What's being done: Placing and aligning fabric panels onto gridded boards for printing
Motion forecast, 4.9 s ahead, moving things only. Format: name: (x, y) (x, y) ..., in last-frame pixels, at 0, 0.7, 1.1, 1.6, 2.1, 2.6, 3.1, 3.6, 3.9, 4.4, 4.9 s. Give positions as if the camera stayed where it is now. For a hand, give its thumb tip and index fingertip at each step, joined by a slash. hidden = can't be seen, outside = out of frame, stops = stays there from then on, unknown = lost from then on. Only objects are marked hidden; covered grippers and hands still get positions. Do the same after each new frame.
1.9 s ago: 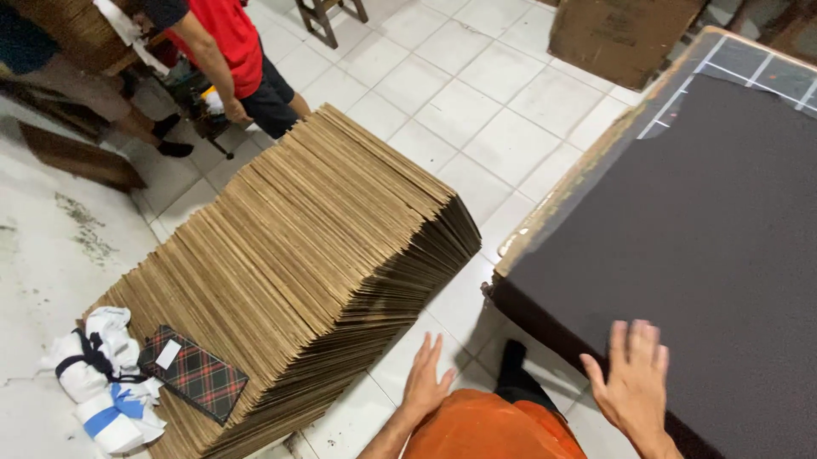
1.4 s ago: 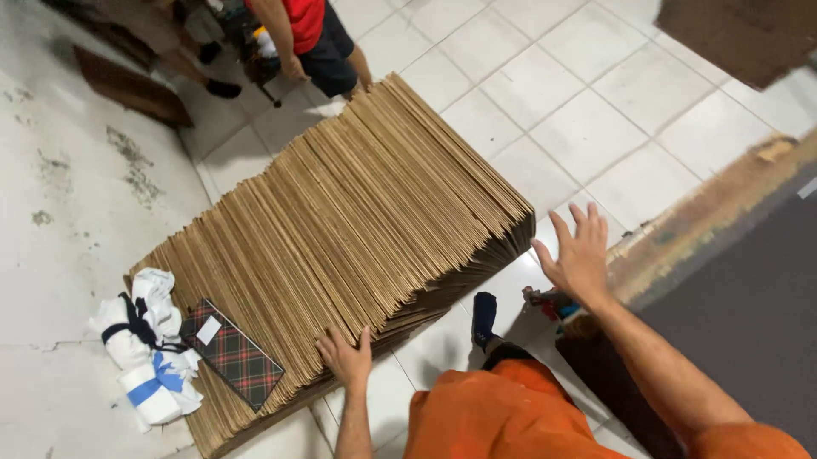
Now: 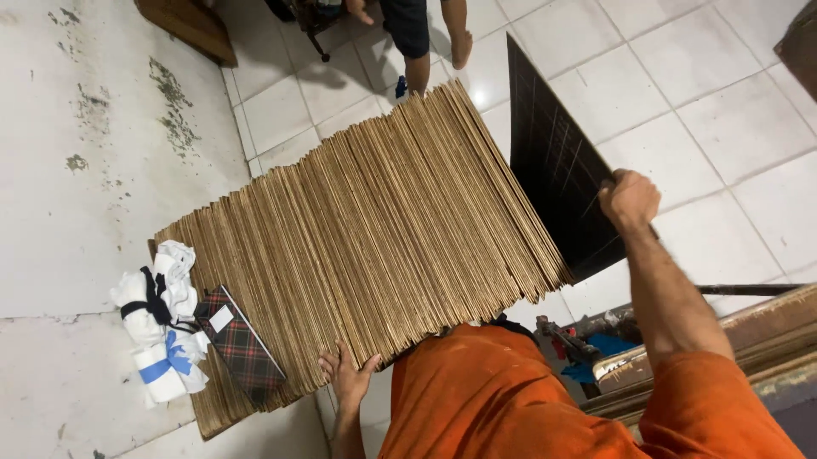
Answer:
black gridded board with white edge marks: (562, 166) outside (634, 186) (760, 398) outside (758, 405) (776, 431) (760, 441) (747, 401) (684, 426) (684, 426)
left hand: (379, 354)/(336, 338) (452, 346)/(480, 332) (378, 348)/(375, 377) (623, 395)/(586, 407) (637, 412)/(618, 401) (589, 418)/(591, 385) (614, 435)/(588, 397) (619, 436)/(591, 403) outside/(655, 445) outside outside
right hand: (606, 184)/(611, 185) outside outside outside outside outside outside outside outside outside outside

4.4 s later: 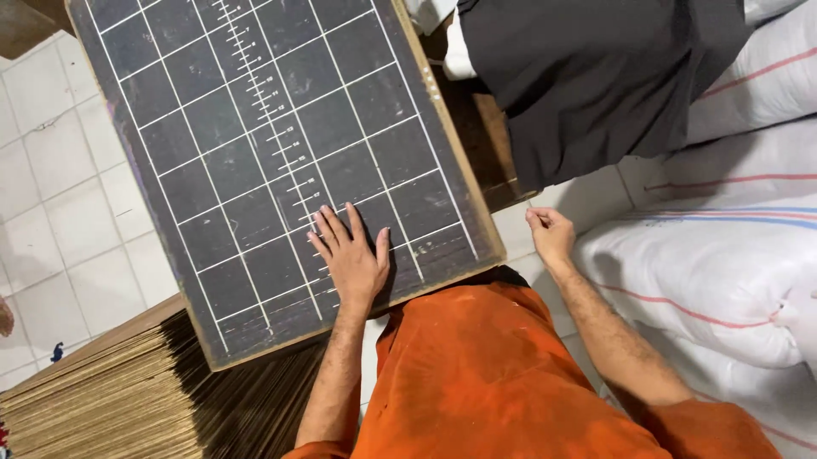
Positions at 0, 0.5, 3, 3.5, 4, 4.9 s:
dark grey fabric shirt panel: (600, 70) (600, 70) (272, 25) (292, 40) outside (292, 76)
left hand: (387, 230)/(348, 204) (393, 252)/(358, 225) outside (100, 178)/(120, 168) outside (204, 262)/(193, 244)
right hand: (529, 213)/(531, 209) (511, 170)/(514, 170) (521, 26)/outside outside outside (451, 148)/(432, 120)

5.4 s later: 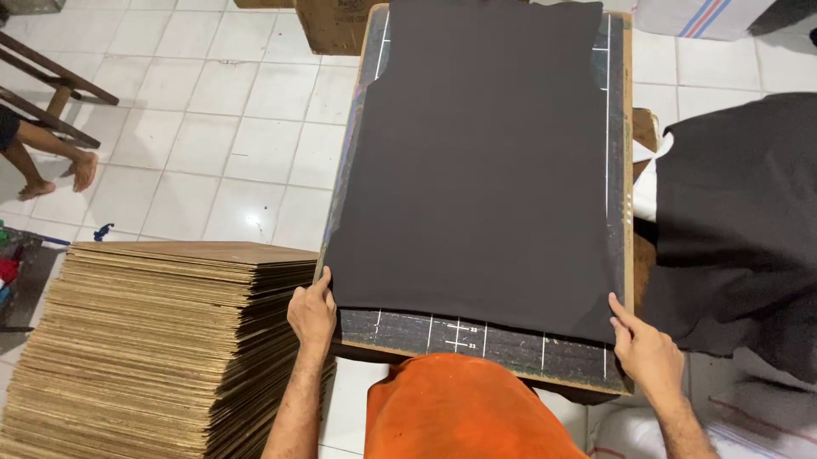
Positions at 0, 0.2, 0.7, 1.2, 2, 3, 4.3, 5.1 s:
dark grey fabric shirt panel: (483, 153) (483, 157) (479, 175) (478, 200) (475, 218) (478, 211) (476, 217) (481, 206)
left hand: (323, 287)/(328, 270) (321, 296)/(326, 277) (315, 318)/(315, 290) (311, 341)/(305, 314) (311, 357)/(298, 337) (312, 347)/(287, 321) (390, 57)/(380, 61) (397, 51)/(381, 39)
right hand: (617, 325)/(614, 296) (616, 332)/(634, 300) (613, 357)/(636, 323) (611, 388)/(640, 346) (600, 417)/(606, 395) (601, 402)/(605, 383) (596, 64)/(602, 69) (599, 52)/(614, 54)

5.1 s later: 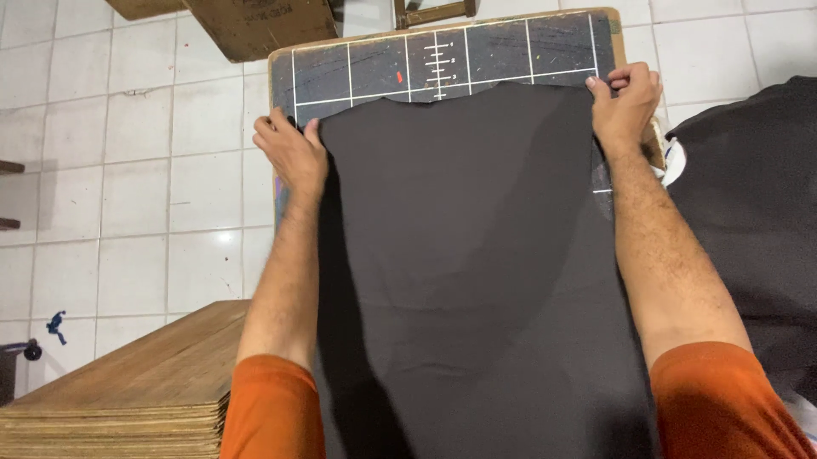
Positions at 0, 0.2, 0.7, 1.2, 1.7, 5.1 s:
black gridded board with yellow dots: (160, 360) (160, 360) (160, 360) (160, 360) (160, 360) (148, 380)
left hand: (319, 121)/(292, 114) (416, 179)/(381, 144) (496, 346)/(471, 289) outside outside/(388, 440) outside
right hand: (586, 79)/(607, 82) (520, 140)/(550, 102) (533, 274)/(579, 238) outside/(618, 429) (629, 302)/(645, 304) (173, 412)/(184, 394)

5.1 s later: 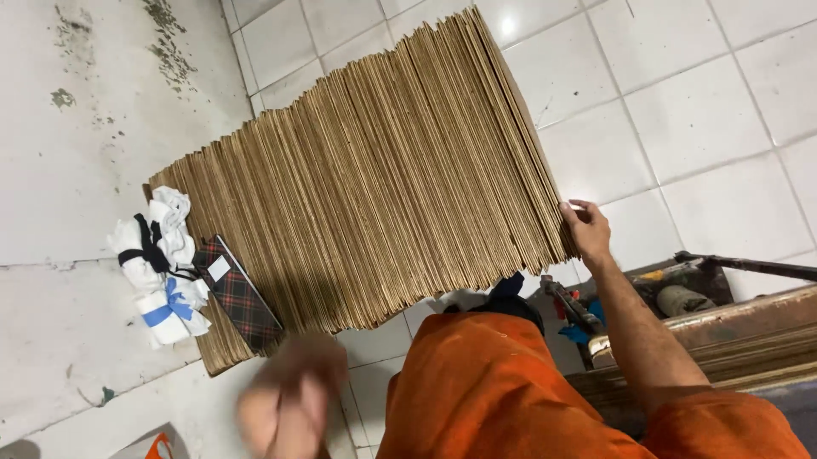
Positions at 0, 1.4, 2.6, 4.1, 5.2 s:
black gridded board with yellow dots: (526, 128) (748, 336) outside outside outside
left hand: (305, 346)/(343, 352) (432, 294)/(435, 282) (628, 414)/(619, 372) outside outside
right hand: (561, 207)/(570, 202) outside outside outside outside

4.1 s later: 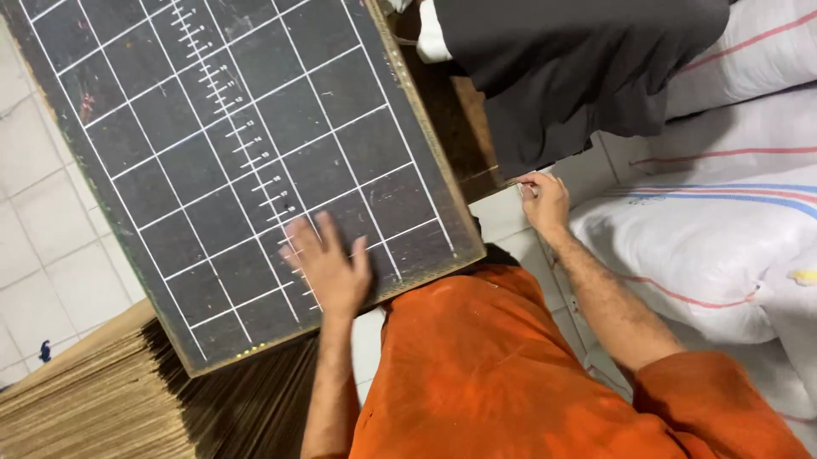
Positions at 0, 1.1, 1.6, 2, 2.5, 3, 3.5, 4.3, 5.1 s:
dark grey fabric shirt panel: (574, 57) (652, 20) outside outside outside (134, 272) outside outside (83, 8)
left hand: (361, 240)/(317, 214) (503, 176)/(493, 158) (520, 193)/(515, 181) (498, 154)/(510, 166) outside outside outside outside (139, 202)/(126, 179)
right hand: (521, 190)/(516, 181) (523, 183)/(527, 165) (794, 48)/(810, 69) (721, 35)/(714, 38) outside outside outside outside (392, 68)/(372, 35)

